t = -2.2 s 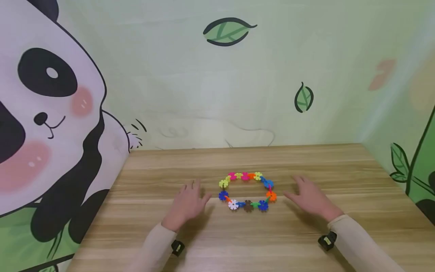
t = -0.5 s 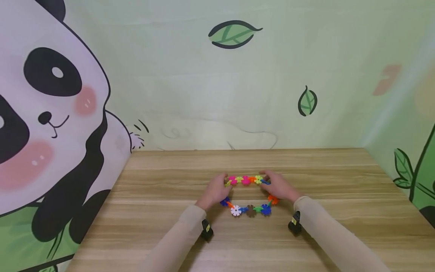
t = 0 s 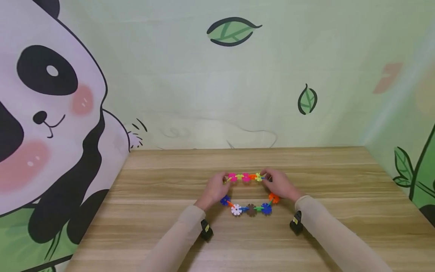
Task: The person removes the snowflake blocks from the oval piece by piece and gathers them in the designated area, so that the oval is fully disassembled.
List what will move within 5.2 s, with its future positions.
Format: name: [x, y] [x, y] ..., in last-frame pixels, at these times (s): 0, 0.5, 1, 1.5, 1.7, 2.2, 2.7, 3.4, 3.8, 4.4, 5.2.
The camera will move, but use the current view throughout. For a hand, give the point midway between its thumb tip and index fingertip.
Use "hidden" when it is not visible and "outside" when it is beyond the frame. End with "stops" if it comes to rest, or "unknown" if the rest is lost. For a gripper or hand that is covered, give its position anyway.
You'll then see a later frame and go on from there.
multicolored snowflake block oval: [251, 209] [251, 211] [250, 211] [252, 214] [254, 215] [254, 215] stops
pink snowflake block: [233, 178] [234, 177] [234, 177] [237, 178] [238, 179] stops
yellow-green snowflake block: [240, 177] [240, 177] [241, 177] [244, 179] [245, 179] stops
right hand: [255, 175] [257, 177] [257, 178] [247, 178] [242, 178] [242, 177] stops

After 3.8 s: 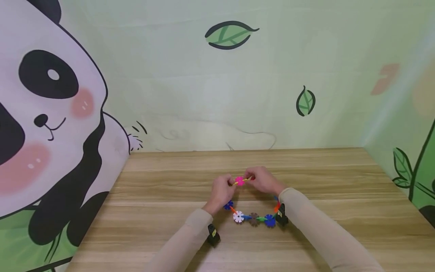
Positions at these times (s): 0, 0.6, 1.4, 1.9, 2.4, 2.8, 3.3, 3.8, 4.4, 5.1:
pink snowflake block: [240, 181] [243, 178] [240, 179] [236, 180] [236, 182] [235, 182] [235, 181] [234, 180] [221, 178] [188, 178]
left hand: [232, 182] [230, 182] [228, 184] [228, 176] [231, 177] [233, 177] [232, 177] [232, 176] [221, 174] [191, 173]

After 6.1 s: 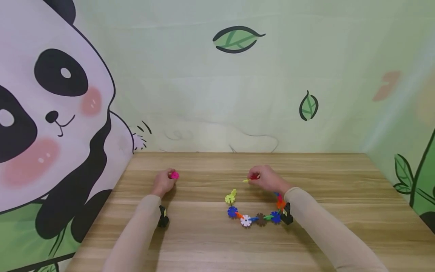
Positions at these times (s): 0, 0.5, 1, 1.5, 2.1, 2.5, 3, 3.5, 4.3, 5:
left hand: [177, 172] [176, 172] [174, 170] [180, 169] [209, 172] [225, 177] [235, 178] [239, 179] stops

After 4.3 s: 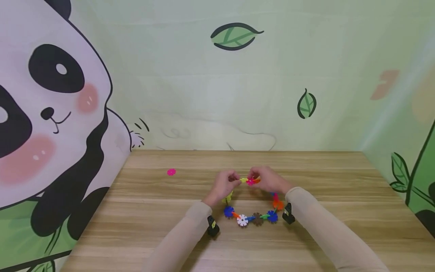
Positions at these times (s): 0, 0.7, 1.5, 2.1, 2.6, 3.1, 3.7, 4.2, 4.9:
yellow-green snowflake block: [243, 180] [241, 180] [239, 180] [238, 179] [228, 177] [207, 178] [186, 177] [176, 180] [168, 180]
left hand: [237, 177] [238, 178] [237, 178] [235, 178] [227, 175] [207, 176] [187, 174] [178, 177] [170, 177]

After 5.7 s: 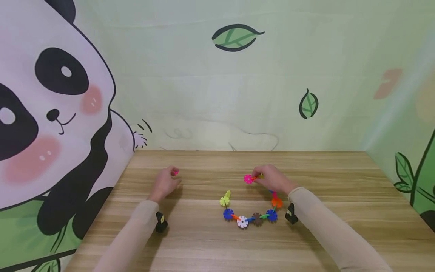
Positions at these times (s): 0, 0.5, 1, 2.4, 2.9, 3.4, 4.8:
pink snowflake block: [249, 179] [248, 180] [247, 180] [247, 179] [245, 179] [245, 178] [235, 175]
left hand: [180, 172] [196, 170] [215, 169] [242, 175] [242, 176] [242, 175] [233, 172]

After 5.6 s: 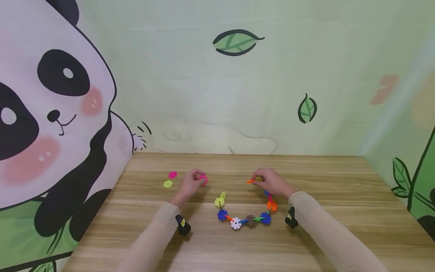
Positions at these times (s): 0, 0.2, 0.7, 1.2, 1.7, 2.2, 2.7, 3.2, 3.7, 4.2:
pink snowflake block: [203, 179] [198, 180] [185, 185] [177, 193] [169, 195] [164, 196] stops
left hand: [205, 174] [200, 175] [189, 181] [180, 188] [173, 192] [169, 192] [168, 188] [184, 179] [206, 177] [226, 178]

